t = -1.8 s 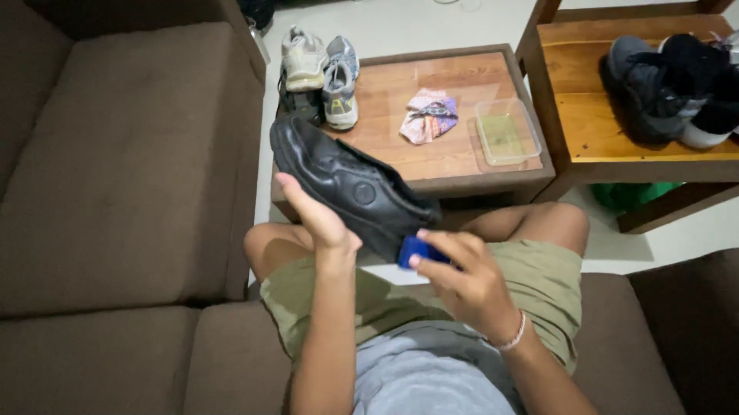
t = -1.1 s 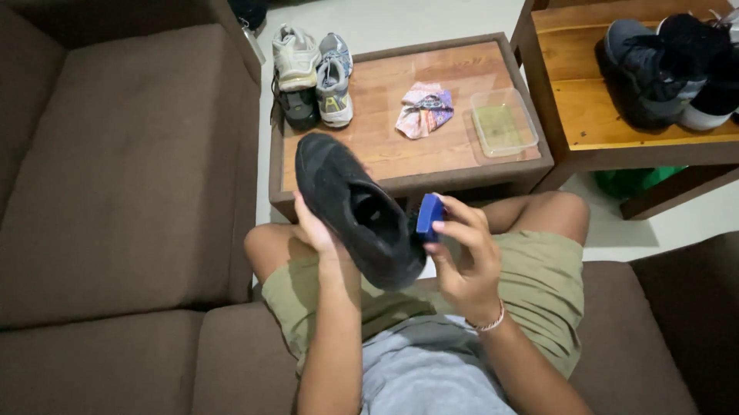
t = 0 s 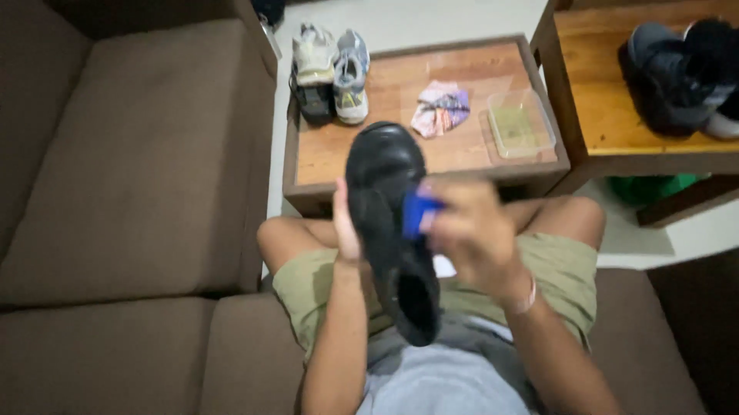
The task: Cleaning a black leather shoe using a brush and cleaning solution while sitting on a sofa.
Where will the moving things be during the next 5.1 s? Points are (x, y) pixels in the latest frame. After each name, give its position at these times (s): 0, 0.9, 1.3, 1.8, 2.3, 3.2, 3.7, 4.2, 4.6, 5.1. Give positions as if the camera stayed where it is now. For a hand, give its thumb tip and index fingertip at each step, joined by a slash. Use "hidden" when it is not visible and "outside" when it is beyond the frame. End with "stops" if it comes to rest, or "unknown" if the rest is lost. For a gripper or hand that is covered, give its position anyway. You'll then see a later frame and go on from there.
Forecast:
black leather shoe: (390, 225) (415, 232) (407, 219) (409, 207) (372, 180) (400, 199) (385, 182) (380, 181) (376, 184) (389, 197)
blue shoe brush: (420, 216) (430, 185) (421, 212) (414, 194) (441, 171) (404, 171) (408, 226) (411, 209) (411, 200) (534, 107)
left hand: (348, 183)/(396, 164) (383, 182)/(415, 173) (375, 186)/(401, 153) (373, 167)/(412, 163) (326, 153)/(352, 142) (357, 160)/(386, 149) (349, 164)/(356, 148) (344, 155)/(329, 165) (314, 159)/(313, 167) (331, 160)/(361, 169)
right hand: (431, 232)/(420, 219) (432, 206)/(419, 195) (422, 221)/(409, 214) (416, 207)/(401, 196) (451, 184)/(440, 170) (406, 189)/(399, 163) (405, 237)/(395, 216) (406, 229)/(397, 213) (411, 217)/(403, 201) (524, 113)/(530, 96)

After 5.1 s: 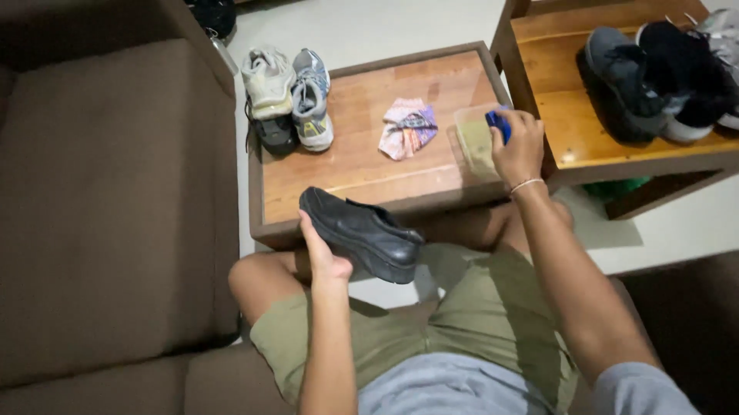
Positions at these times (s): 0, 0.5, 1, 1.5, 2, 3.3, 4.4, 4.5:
black leather shoe: (361, 235) (358, 161) (384, 188) (378, 189) (381, 214) (370, 230) (397, 258) (394, 248)
blue shoe brush: (499, 126) (494, 135) (489, 126) (405, 194) (388, 211) (406, 257) (407, 204) (402, 183)
left hand: (295, 205)/(329, 206) (386, 137)/(324, 139) (378, 171)/(358, 187) (362, 169)/(389, 178) (368, 191)/(392, 196) (336, 223)/(376, 203) (372, 226)/(400, 229) (374, 225)/(398, 225)
right hand: (489, 132)/(493, 115) (493, 141)/(492, 126) (482, 134)/(483, 119) (402, 205)/(393, 183) (391, 220)/(374, 201) (404, 281)/(389, 264) (402, 220)/(391, 202) (399, 197)/(388, 178)

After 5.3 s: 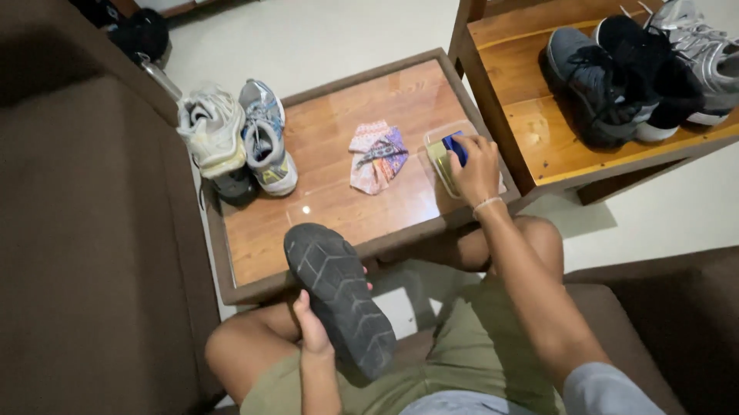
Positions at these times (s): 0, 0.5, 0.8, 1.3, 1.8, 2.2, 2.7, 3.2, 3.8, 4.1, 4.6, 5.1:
black leather shoe: (339, 300) (383, 298) (395, 313) (403, 313) (400, 314) (403, 315) (393, 317) (375, 302) (370, 306) (351, 302) (402, 323) (390, 329)
blue shoe brush: (456, 149) (377, 265) (394, 285) (402, 290) (402, 254) (410, 284) (417, 330) (406, 400) (411, 377) (412, 409) (438, 293) (408, 346)
left hand: (305, 295)/(337, 274) (342, 267)/(377, 267) (357, 270)/(391, 276) (370, 276)/(400, 280) (353, 276)/(402, 266) (360, 286)/(405, 276) (359, 293)/(401, 284) (342, 296)/(392, 282) (329, 300)/(376, 271) (311, 296)/(345, 257) (368, 304)/(394, 285) (369, 313)/(395, 292)
right hand: (454, 156)/(453, 141) (376, 280)/(364, 275) (399, 293)/(389, 301) (376, 308)/(408, 300) (401, 271)/(384, 251) (407, 302)/(394, 281) (420, 346)/(402, 327) (415, 402)/(393, 396) (418, 404)/(397, 392) outside (432, 315)/(422, 300) (413, 358)/(398, 343)

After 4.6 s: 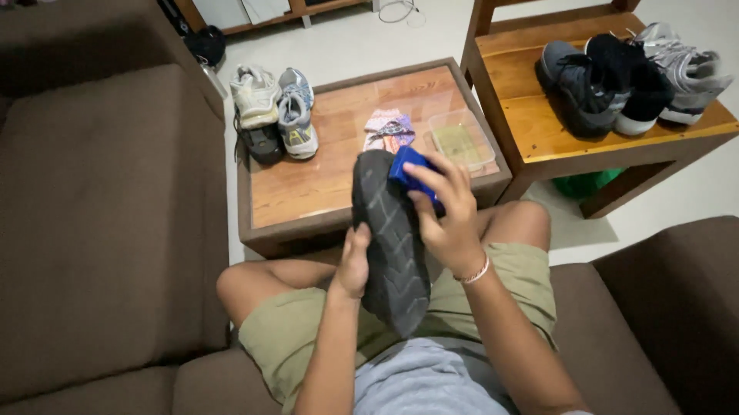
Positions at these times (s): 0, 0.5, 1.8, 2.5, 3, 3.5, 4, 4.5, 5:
black leather shoe: (390, 242) (379, 237) (311, 197) (351, 218) (361, 211) (369, 214) (384, 240) (399, 238) (383, 241)
blue shoe brush: (416, 174) (388, 210) (408, 184) (435, 129) (352, 171) (360, 189) (407, 207) (429, 214) (392, 250)
left hand: (363, 218)/(387, 212) (362, 215)/(387, 211) (300, 191)/(332, 185) (320, 209)/(360, 202) (343, 191)/(357, 173) (336, 183)/(370, 190) (349, 221)/(392, 220) (360, 231)/(396, 221) (343, 218)/(383, 211)
right hand: (410, 197)/(403, 176) (391, 223)/(380, 204) (415, 198)/(406, 186) (432, 141)/(431, 125) (362, 178)/(350, 160) (367, 211)/(357, 191) (405, 236)/(399, 208) (430, 237)/(422, 211) (398, 275)/(383, 245)

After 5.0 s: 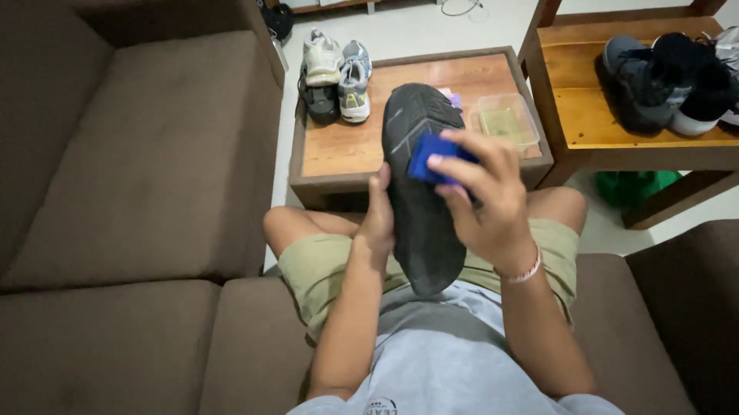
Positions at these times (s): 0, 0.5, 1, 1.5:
black leather shoe: (425, 187) (419, 195) (428, 204) (418, 203)
blue shoe brush: (441, 161) (456, 151) (448, 155) (430, 166)
left hand: (394, 155)/(428, 163) (388, 167)/(419, 171) (399, 171)/(435, 177) (393, 163)/(431, 177)
right hand: (443, 184)/(433, 157) (452, 174)/(447, 150) (445, 172)/(440, 150) (432, 185)/(424, 163)

